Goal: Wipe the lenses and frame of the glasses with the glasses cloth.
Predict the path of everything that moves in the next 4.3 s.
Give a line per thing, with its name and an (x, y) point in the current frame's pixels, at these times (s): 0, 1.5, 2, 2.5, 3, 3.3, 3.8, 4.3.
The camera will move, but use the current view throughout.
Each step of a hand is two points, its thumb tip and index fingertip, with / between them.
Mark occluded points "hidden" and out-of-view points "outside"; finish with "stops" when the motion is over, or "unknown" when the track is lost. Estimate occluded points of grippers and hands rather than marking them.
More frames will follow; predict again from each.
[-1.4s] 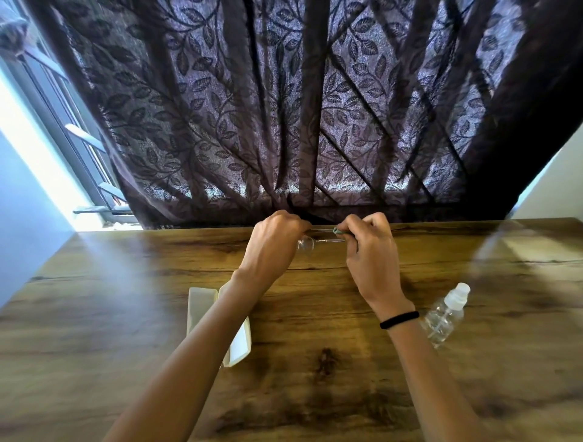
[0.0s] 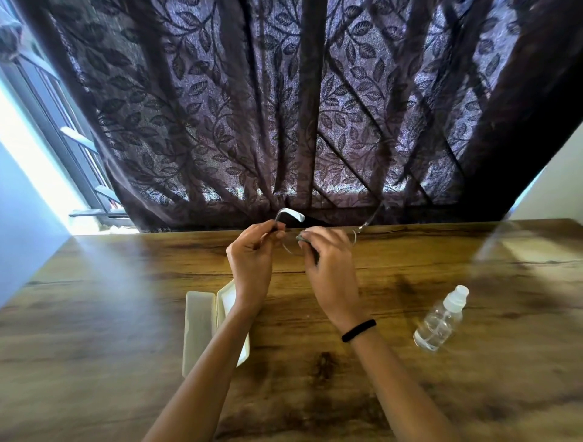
clear-framed glasses: (318, 231) (314, 227) (316, 225) (307, 228) (307, 224) (306, 225) (306, 221) (309, 214)
small teal glasses cloth: (303, 241) (310, 232) (298, 233) (304, 237) (337, 219) (328, 219) (333, 227) (335, 213)
left hand: (277, 233)/(282, 222) (267, 222)/(267, 212) (273, 223)/(273, 213) (265, 217)/(259, 202) (262, 215)/(257, 205) (262, 216)/(255, 206) (264, 215)/(258, 201) (267, 214)/(262, 199)
right hand: (302, 241)/(301, 234) (291, 247)/(288, 222) (297, 245)/(293, 234) (309, 243)/(307, 224) (315, 241)/(333, 216) (319, 240)/(318, 216) (324, 237)/(330, 226) (320, 231)/(324, 203)

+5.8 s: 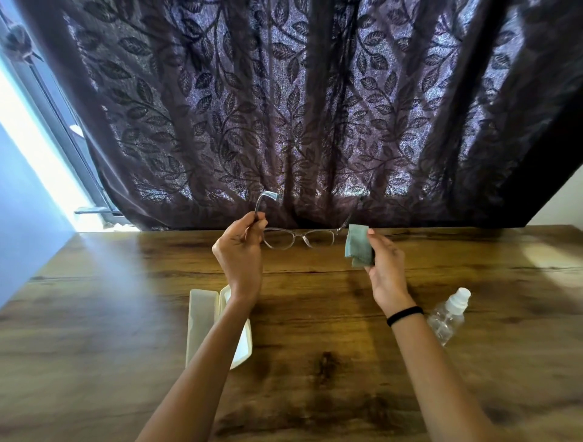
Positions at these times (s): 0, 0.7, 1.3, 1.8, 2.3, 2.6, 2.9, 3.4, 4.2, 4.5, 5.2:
clear-framed glasses: (300, 236) (303, 247) (307, 252) (307, 259) (311, 267) (311, 267) (310, 259) (311, 248) (316, 261) (318, 264) (300, 275)
small teal glasses cloth: (359, 245) (345, 236) (351, 220) (354, 203) (351, 196) (361, 198) (364, 210) (352, 236) (368, 204) (367, 195) (360, 223)
left hand: (264, 221)/(258, 209) (267, 226)/(265, 217) (271, 229)/(271, 219) (276, 231)/(274, 216) (278, 235)/(280, 221) (280, 234)/(281, 219) (269, 227)/(274, 222) (266, 225)/(268, 219) (278, 230)/(280, 219) (280, 233)/(281, 221) (286, 230)/(272, 213)
right hand: (366, 233)/(363, 233) (338, 246)/(340, 222) (346, 230)/(354, 206) (348, 211)/(353, 189) (342, 197)/(347, 177) (351, 188)/(357, 172) (361, 200)/(363, 188) (348, 236)/(353, 224) (358, 200)/(370, 184) (354, 195)/(369, 172) (360, 202)/(353, 201)

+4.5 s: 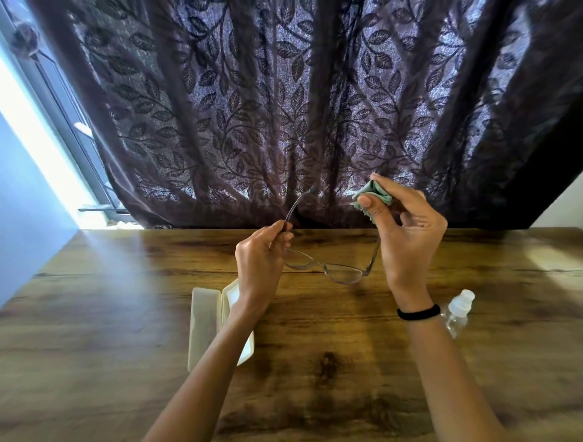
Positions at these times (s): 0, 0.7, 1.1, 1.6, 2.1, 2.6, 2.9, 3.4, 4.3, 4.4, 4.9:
clear-framed glasses: (321, 264) (302, 275) (345, 275) (336, 256) (311, 261) (320, 273) (323, 273) (326, 272) (329, 294) (328, 296) (332, 292)
small teal glasses cloth: (372, 196) (364, 224) (356, 226) (361, 215) (391, 242) (359, 252) (362, 250) (363, 253) (379, 229) (378, 229) (388, 227)
left hand: (283, 233)/(284, 220) (289, 229)/(275, 213) (365, 283)/(346, 268) (334, 272)/(333, 266) (290, 255)/(289, 250) (286, 254)/(285, 253) (288, 253)/(285, 251) (295, 249)/(293, 251) (305, 272)/(305, 272) (306, 276)/(306, 273) (306, 266)/(308, 261)
right hand: (358, 196)/(373, 173) (364, 203)/(357, 202) (358, 201)/(360, 208) (371, 195)/(368, 200) (404, 224)/(399, 230) (375, 241)/(362, 244) (360, 250)/(362, 237) (373, 245)/(368, 240) (371, 231)/(382, 214) (371, 229)/(382, 213) (376, 224)/(384, 214)

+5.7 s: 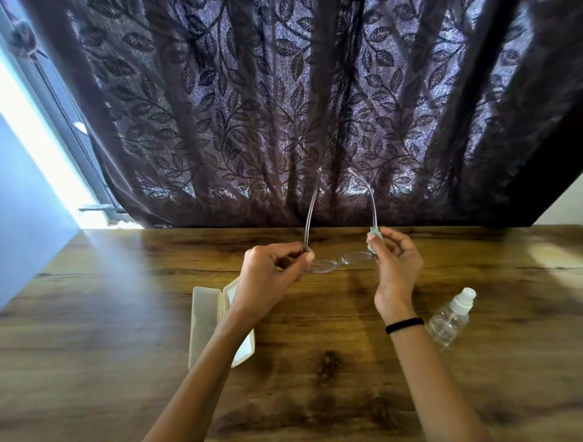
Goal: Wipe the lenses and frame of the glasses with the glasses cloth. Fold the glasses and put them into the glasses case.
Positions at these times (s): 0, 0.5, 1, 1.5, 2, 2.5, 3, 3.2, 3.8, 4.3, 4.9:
clear-framed glasses: (340, 262) (341, 298) (336, 310) (321, 268) (321, 268) (321, 263) (323, 257) (321, 259) (323, 255) (323, 252) (328, 263)
small teal glasses cloth: (375, 238) (390, 226) (393, 218) (390, 275) (382, 298) stops
left hand: (310, 254)/(316, 252) (319, 284)/(323, 283) (306, 285)/(308, 282) (282, 261)/(285, 254) (283, 259)/(284, 252) (286, 259)/(285, 245) (290, 254)/(287, 241) (287, 255)/(284, 242) (282, 251)/(279, 237) (285, 252)/(281, 238) (294, 264)/(293, 253)
right hand: (369, 234)/(381, 227) (379, 222)/(390, 214) (381, 214)/(390, 208) (383, 274)/(383, 263) (371, 239)/(373, 228) (367, 231)/(366, 221) (346, 255)/(332, 247) (343, 258)/(331, 247) (368, 252)/(368, 243) (369, 256)/(369, 244) (370, 256)/(369, 248)

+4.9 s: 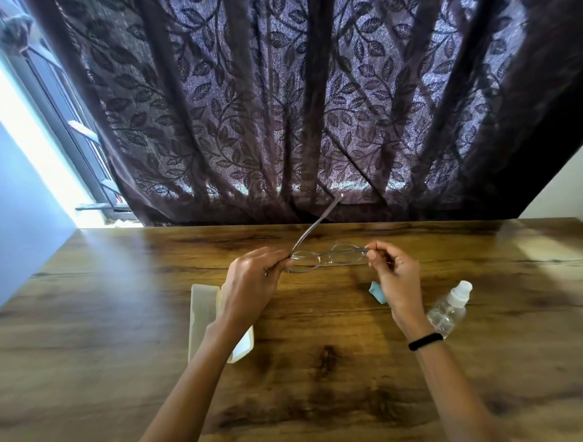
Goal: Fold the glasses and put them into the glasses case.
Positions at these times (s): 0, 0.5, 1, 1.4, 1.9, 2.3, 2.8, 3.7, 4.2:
clear-framed glasses: (325, 258) (324, 258) (314, 262) (307, 268) (289, 276) (242, 288) (218, 296) (235, 308) (245, 313)
translucent white glasses case: (220, 324) (220, 324) (220, 324) (220, 324) (220, 324) (220, 324) (220, 324) (223, 320) (233, 318)
left hand: (292, 259)/(290, 249) (293, 266)/(295, 257) (268, 256)/(273, 255) (261, 261)/(269, 256) (241, 276)/(246, 270) (200, 317)/(200, 305) (203, 338)/(202, 327) (230, 353)/(224, 348) (242, 359)/(235, 353)
right hand: (367, 251)/(366, 243) (365, 249)/(364, 243) (359, 254)/(356, 248) (348, 264)/(347, 254) (326, 268)/(326, 267) (271, 258)/(271, 256) (218, 253)/(218, 254) (223, 270)/(226, 273) (240, 275)/(241, 276)

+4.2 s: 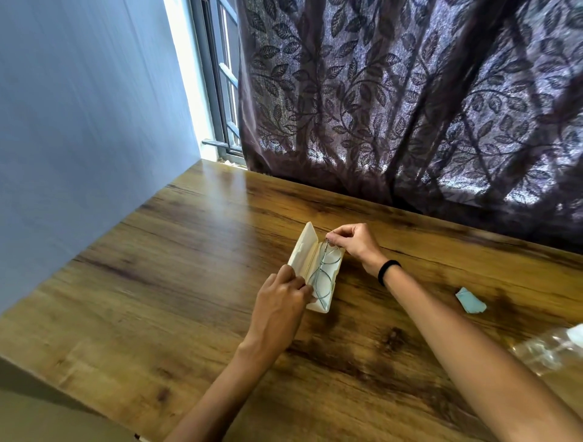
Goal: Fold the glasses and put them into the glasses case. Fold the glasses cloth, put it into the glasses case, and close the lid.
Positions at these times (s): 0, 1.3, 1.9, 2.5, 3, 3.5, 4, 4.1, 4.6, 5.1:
clear-framed glasses: (324, 269) (322, 270) (319, 269) (316, 264) (314, 265) (311, 265) stops
small teal glasses cloth: (471, 301) (471, 301) (471, 301) (471, 301) (471, 301) (471, 301) (473, 295) (470, 299) (430, 279) (413, 284)
translucent white glasses case: (314, 269) (314, 267) (310, 264) (307, 263) (308, 263) (298, 259) stops
left hand: (314, 306)/(310, 298) (308, 306)/(310, 294) (294, 297)/(304, 281) (296, 299)/(306, 282) (296, 298)/(306, 278) (346, 271)/(350, 264) (434, 304)/(437, 292) (434, 305)/(440, 288) (417, 279)/(419, 260) (399, 275)/(403, 262)
right hand: (326, 235)/(327, 237) (325, 241)/(327, 241) (329, 240)/(329, 239) (329, 234)/(328, 235) (335, 230)/(331, 232) (396, 238)/(388, 237) (458, 290)/(466, 278) (459, 299)/(468, 284) (442, 271)/(432, 269) (428, 283)/(423, 275)

